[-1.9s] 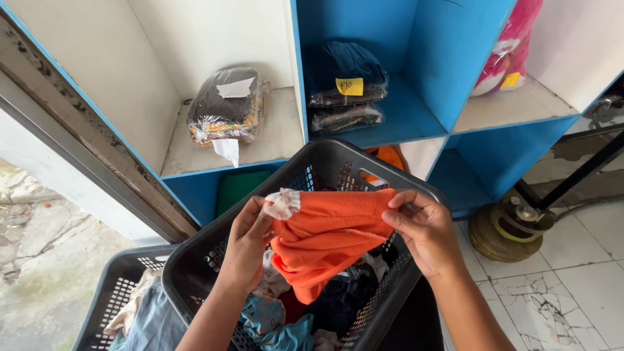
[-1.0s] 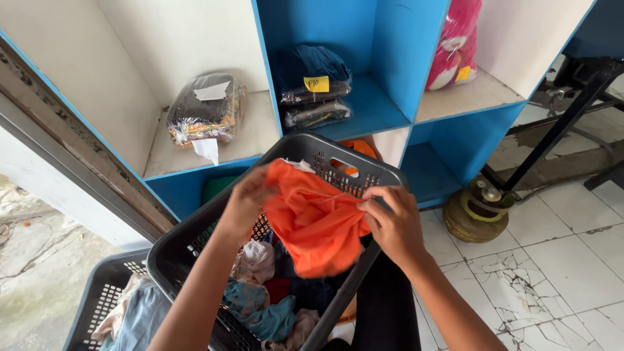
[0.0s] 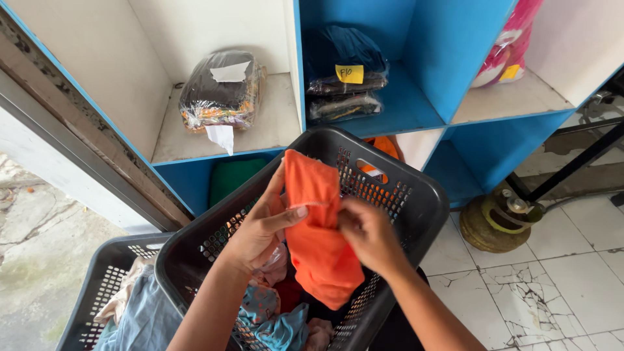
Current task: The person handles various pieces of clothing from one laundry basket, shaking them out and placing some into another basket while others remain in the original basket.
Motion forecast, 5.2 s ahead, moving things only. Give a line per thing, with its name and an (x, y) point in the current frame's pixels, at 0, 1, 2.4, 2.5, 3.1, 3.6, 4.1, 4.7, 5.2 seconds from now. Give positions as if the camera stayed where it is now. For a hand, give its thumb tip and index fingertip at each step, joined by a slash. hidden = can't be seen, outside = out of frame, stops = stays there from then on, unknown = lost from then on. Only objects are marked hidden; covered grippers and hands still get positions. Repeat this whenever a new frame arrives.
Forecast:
orange garment with white lettering: (319, 229) (315, 210) (348, 255) (337, 254) (356, 232) (341, 221) (304, 252) (314, 246) (318, 232)
left hand: (306, 211)/(294, 158) (288, 206)/(253, 151) (315, 238)/(301, 199) (328, 245)/(317, 201) (335, 272)/(339, 246) (321, 250)/(315, 245) (298, 226)/(293, 195) (311, 241)/(294, 204) (310, 237)/(297, 213)
right hand: (338, 219)/(331, 213) (382, 189)/(392, 173) (420, 230)/(446, 214) (358, 255)/(380, 225) (391, 192)/(385, 181) (362, 201)/(375, 168) (341, 239)/(339, 236) (334, 254)/(331, 225) (343, 239)/(343, 222)

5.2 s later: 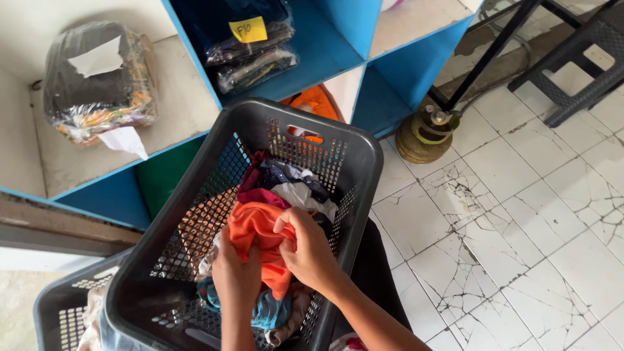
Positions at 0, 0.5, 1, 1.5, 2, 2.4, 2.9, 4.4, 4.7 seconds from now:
orange garment with white lettering: (261, 239) (260, 236) (249, 246) (248, 230) (251, 242) (285, 248) (251, 241) (254, 271) (258, 280)
left hand: (255, 242)/(234, 223) (246, 239)/(242, 217) (254, 246)/(223, 223) (198, 260)/(185, 237) (236, 235)/(235, 197) (268, 256)/(258, 251) (227, 247)/(244, 239) (244, 259)/(243, 234) (245, 265)/(246, 238)
right hand: (286, 240)/(281, 227) (281, 238)/(274, 219) (275, 245)/(265, 234) (319, 169)/(307, 159) (247, 243)/(255, 210) (292, 219)/(293, 197) (267, 257)/(253, 211) (265, 258)/(276, 259) (277, 243)/(274, 237)

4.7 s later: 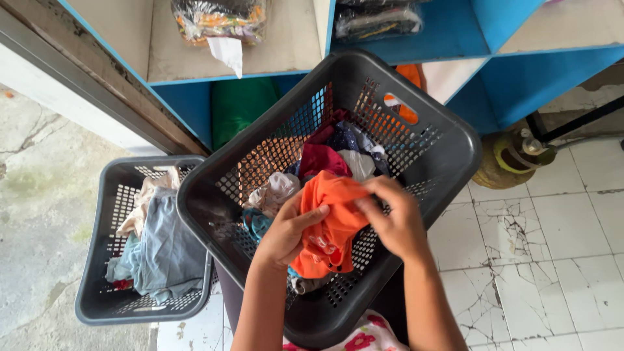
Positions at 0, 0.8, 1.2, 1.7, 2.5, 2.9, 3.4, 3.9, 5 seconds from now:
orange garment with white lettering: (328, 224) (361, 210) (355, 204) (330, 213) (356, 192) (319, 224) (310, 197) (365, 224) (325, 209)
left hand: (322, 205)/(328, 181) (305, 189)/(300, 179) (316, 190)/(323, 193) (302, 184)/(314, 190) (333, 227)/(327, 197) (303, 183)/(308, 195) (256, 177)/(264, 167) (335, 226)/(337, 202) (308, 190)/(306, 181)
right hand: (361, 199)/(360, 191) (420, 190)/(414, 189) (398, 187)/(403, 198) (340, 207)/(347, 197) (396, 164)/(382, 152) (332, 210)/(345, 193) (364, 200)/(360, 188) (383, 193)/(384, 171) (377, 194)/(372, 192)

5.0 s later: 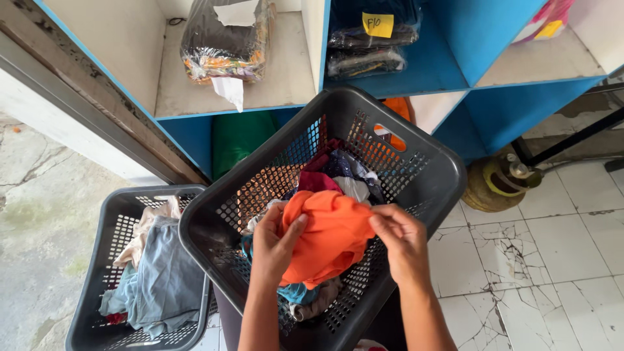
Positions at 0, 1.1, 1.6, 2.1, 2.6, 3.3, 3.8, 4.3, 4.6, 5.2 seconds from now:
orange garment with white lettering: (322, 234) (315, 240) (331, 220) (308, 240) (299, 219) (342, 214) (329, 243) (363, 246) (375, 244) (320, 247)
left hand: (305, 216)/(303, 208) (303, 224)/(295, 205) (272, 225)/(256, 200) (315, 220)/(307, 152) (240, 208)/(256, 150) (326, 223)/(320, 220) (283, 222)/(284, 220) (328, 251)/(311, 208) (332, 230)/(336, 214) (284, 207)/(297, 202)
right hand: (370, 219)/(366, 217) (355, 244)/(364, 222) (466, 195)/(466, 195) (337, 240)/(365, 181) (324, 241)/(320, 211) (357, 220)/(354, 206) (372, 216)/(368, 210) (385, 206)/(372, 187) (431, 182)/(415, 165) (363, 217)/(361, 225)

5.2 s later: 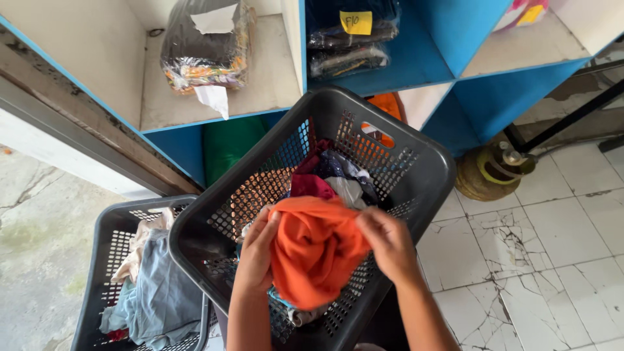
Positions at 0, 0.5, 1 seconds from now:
orange garment with white lettering: (314, 249) (355, 227) (266, 233)
left hand: (275, 211)/(288, 205) (301, 232)/(306, 228) (242, 208)/(247, 208)
right hand: (355, 216)/(354, 224) (408, 191)/(397, 196) (297, 254)/(291, 239)

